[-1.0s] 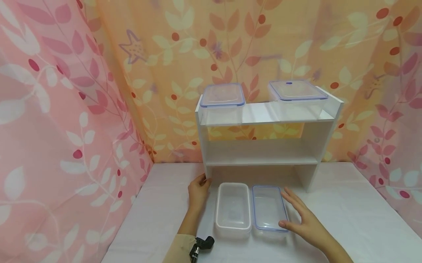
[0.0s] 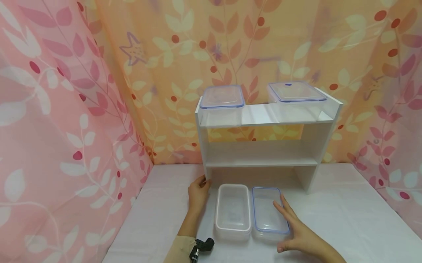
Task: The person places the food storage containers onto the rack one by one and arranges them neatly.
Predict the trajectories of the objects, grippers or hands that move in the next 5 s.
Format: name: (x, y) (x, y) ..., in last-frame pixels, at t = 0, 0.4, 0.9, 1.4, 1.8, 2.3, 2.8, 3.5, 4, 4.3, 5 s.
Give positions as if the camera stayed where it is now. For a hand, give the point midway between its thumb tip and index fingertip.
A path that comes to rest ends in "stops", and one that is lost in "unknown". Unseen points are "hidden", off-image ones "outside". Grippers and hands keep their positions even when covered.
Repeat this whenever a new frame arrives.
small clear container with blue-rimmed lid: (270, 212) (270, 212) (271, 212) (271, 212) (273, 209) (277, 203) (277, 195) (274, 183) (269, 172) (263, 163) (247, 153)
right hand: (277, 226) (275, 226) (274, 223) (275, 223) (278, 220) (284, 215) (284, 206) (281, 194) (275, 181) (269, 172) (252, 160)

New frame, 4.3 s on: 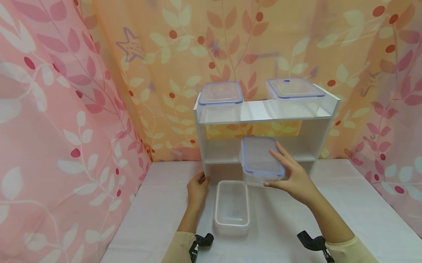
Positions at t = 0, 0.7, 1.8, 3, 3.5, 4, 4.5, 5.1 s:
small clear container with blue-rimmed lid: (261, 159) (245, 149) (234, 142) (226, 141) stops
right hand: (267, 168) (250, 156) (237, 145) (229, 145) (228, 146) (228, 147) (230, 148) (239, 155)

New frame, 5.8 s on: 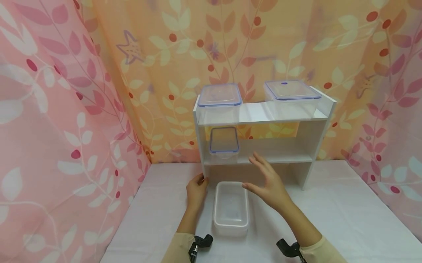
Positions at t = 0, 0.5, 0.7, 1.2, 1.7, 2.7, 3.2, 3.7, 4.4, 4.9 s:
right hand: (246, 173) (245, 189) (243, 196) (239, 205) (239, 210) (234, 220) (234, 219) (235, 218) stops

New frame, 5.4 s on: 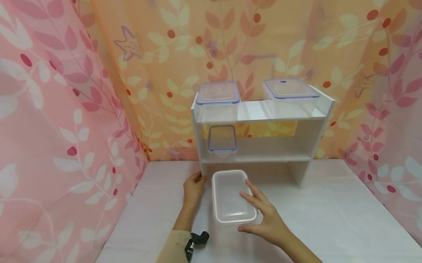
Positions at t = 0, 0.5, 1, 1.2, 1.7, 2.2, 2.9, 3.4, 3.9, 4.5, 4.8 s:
clear container with white-rimmed lid: (233, 199) (243, 195) (253, 190) (258, 188) (270, 182) (281, 174) (290, 159) (289, 150) (288, 145) (286, 141) (284, 139)
right hand: (240, 213) (251, 209) (262, 205) (268, 203) (282, 197) (294, 189) (303, 170) (302, 157) (298, 149) (294, 140) (293, 138)

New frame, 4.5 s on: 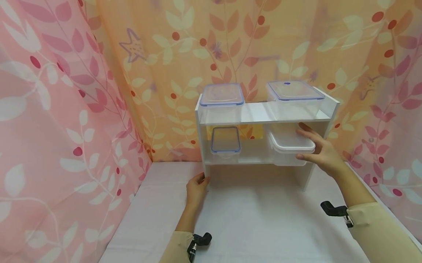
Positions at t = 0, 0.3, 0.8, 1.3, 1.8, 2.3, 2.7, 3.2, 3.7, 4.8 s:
right hand: (298, 142) (297, 140) (296, 139) (294, 140) (292, 142) (292, 141) (293, 142) (296, 143) (298, 145) (307, 157)

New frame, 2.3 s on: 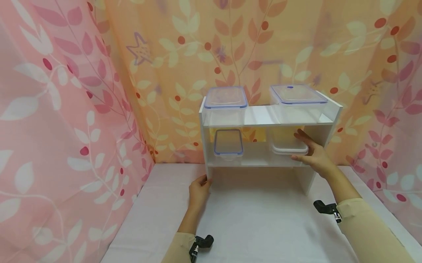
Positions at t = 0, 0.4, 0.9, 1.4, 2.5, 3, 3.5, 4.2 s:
right hand: (294, 145) (296, 145) (299, 146) (301, 149) (310, 160) (313, 166) (310, 176) (305, 188)

